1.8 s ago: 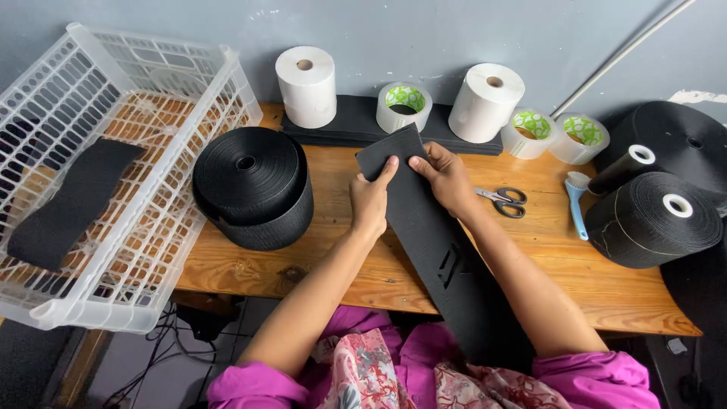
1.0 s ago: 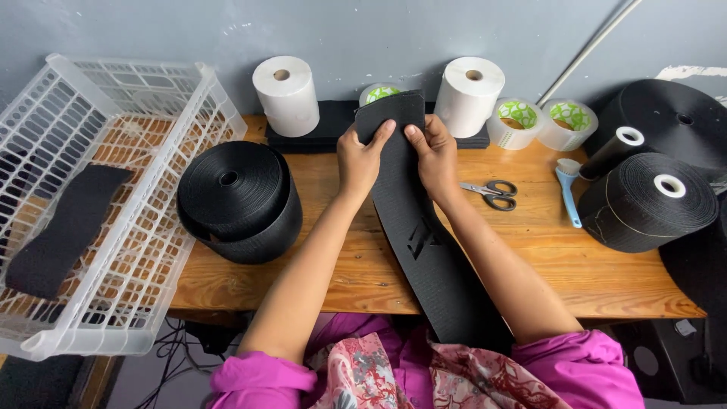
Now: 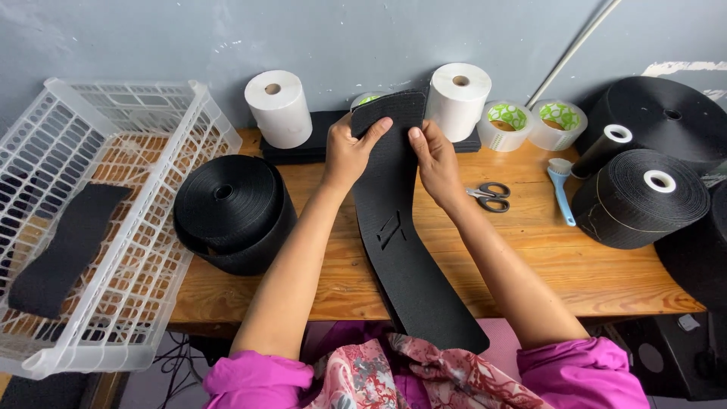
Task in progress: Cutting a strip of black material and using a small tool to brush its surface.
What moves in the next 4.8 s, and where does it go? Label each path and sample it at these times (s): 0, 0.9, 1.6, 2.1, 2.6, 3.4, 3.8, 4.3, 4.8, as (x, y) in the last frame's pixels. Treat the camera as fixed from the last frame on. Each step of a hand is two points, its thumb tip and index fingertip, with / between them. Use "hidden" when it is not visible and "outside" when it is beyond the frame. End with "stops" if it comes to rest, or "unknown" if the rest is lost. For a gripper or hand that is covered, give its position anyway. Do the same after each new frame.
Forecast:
black strip with cut-out logo: (393, 227) (393, 228) (388, 197) (359, 269) (358, 284) stops
left hand: (394, 113)/(376, 128) (395, 116)/(378, 123) (463, 88)/(452, 91) (450, 197)/(438, 195) (438, 234)/(427, 232) (443, 236)/(427, 233) (442, 237)/(429, 234) (441, 239)/(431, 235) (445, 233)/(438, 229)
right hand: (417, 127)/(406, 133) (406, 149)/(397, 131) (382, 222)/(395, 228) (343, 304)/(341, 321) (441, 284)/(442, 291) (449, 212)/(449, 213) (447, 213)/(448, 213) (446, 212)/(446, 212) (456, 204)/(448, 208)

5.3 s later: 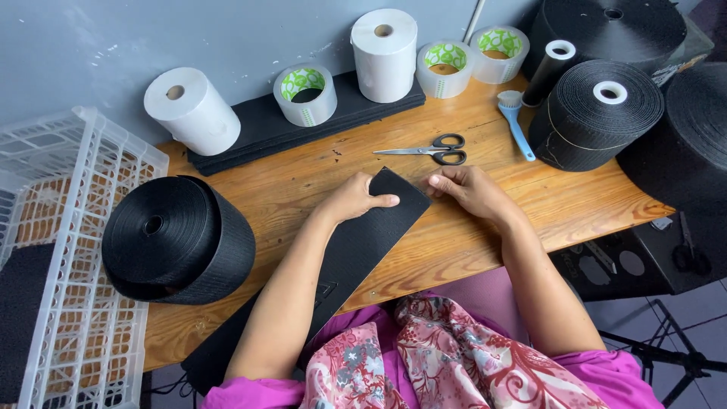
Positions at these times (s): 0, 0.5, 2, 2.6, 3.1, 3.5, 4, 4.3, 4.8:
black strip with cut-out logo: (328, 282) (328, 281) (327, 275) (323, 273) (320, 273) (319, 272) stops
black-handled scissors: (428, 150) (428, 150) (428, 150) (434, 156) (448, 186) (424, 199) (419, 194) stops
left hand: (398, 201)/(393, 198) (394, 198)/(390, 192) (390, 177)/(379, 181) (386, 169)/(375, 177) (377, 167)/(371, 173) stops
right hand: (426, 179)/(424, 190) (419, 197)/(419, 196) (431, 163)/(441, 170) (452, 164)/(460, 154) (443, 221)/(443, 209) (424, 229)/(421, 224) (421, 218)/(418, 219) stops

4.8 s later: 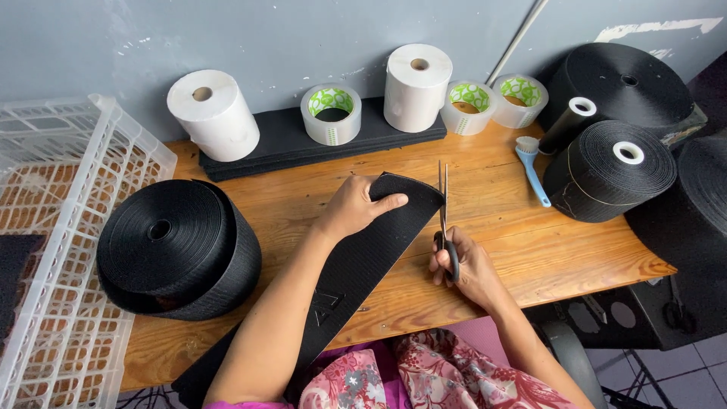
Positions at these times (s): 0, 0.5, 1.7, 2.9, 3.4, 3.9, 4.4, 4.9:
black-handled scissors: (444, 226) (445, 226) (455, 229) (449, 226) (451, 227) (452, 229) (460, 233) (463, 234)
right hand: (435, 252)/(435, 250) (433, 253)/(438, 251) (445, 260)/(457, 256) (438, 253)/(440, 251) (441, 254)/(446, 253) (441, 259)/(450, 257) (455, 268)/(468, 263) (460, 270)/(473, 263)

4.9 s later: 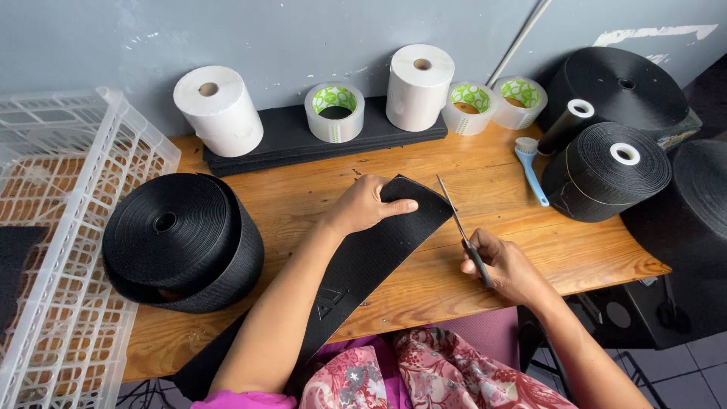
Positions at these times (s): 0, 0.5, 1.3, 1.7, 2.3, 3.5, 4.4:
right hand: (459, 267)/(471, 261) (451, 263)/(462, 257) (447, 259)/(457, 257) (454, 265)/(466, 263) (473, 272)/(491, 262) (476, 273)/(499, 256) (473, 271)/(500, 254)

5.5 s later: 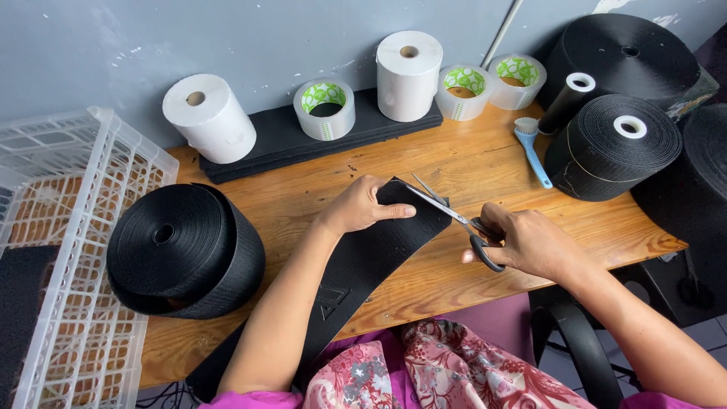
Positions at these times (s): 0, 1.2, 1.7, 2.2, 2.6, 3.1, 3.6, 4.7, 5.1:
black-handled scissors: (461, 220) (456, 219) (456, 220) (455, 220) (453, 218) (467, 213) (476, 162) (469, 202) (458, 181)
left hand: (410, 209)/(406, 204) (410, 213)/(407, 207) (413, 211)/(406, 207) (418, 210)/(414, 204) (402, 217)/(397, 213) (408, 214)/(404, 208) (410, 214)/(409, 207) (425, 220)/(410, 224) (427, 217)/(409, 222)
right hand: (465, 259)/(487, 237) (459, 258)/(483, 233) (459, 258)/(481, 235) (460, 255)/(482, 237) (454, 257)/(477, 233) (464, 246)/(476, 222) (451, 199)/(458, 177) (475, 236)/(486, 211) (461, 208)/(467, 190)

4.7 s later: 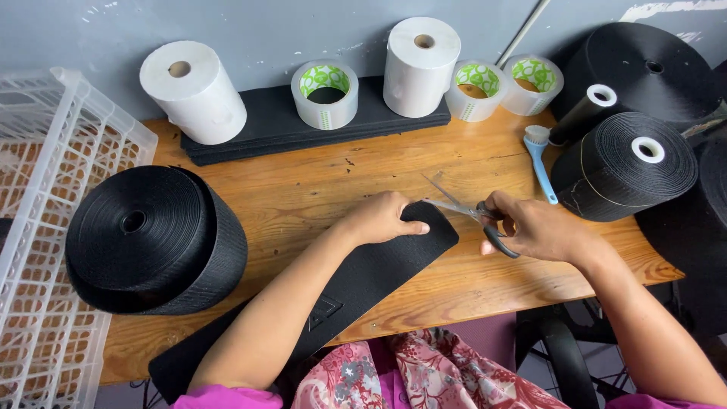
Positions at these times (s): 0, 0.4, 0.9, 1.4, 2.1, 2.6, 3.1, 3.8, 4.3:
black-handled scissors: (474, 212) (465, 189) (441, 191) (442, 190) (441, 188) (464, 213) (453, 204) (436, 186) (438, 180)
left hand: (426, 227)/(409, 229) (430, 225)/(410, 228) (422, 226)/(404, 229) (433, 221)/(419, 221) (416, 206)/(419, 206) (415, 205)/(416, 202) (419, 205)/(418, 201) (415, 207)/(419, 205) (414, 205)/(411, 203)
right hand: (477, 250)/(490, 223) (465, 218)/(474, 199) (426, 217)/(438, 190) (425, 206)/(440, 193) (426, 205)/(441, 190) (465, 250)/(477, 218) (461, 240)/(470, 208) (424, 206)/(436, 188) (423, 200)/(435, 190)

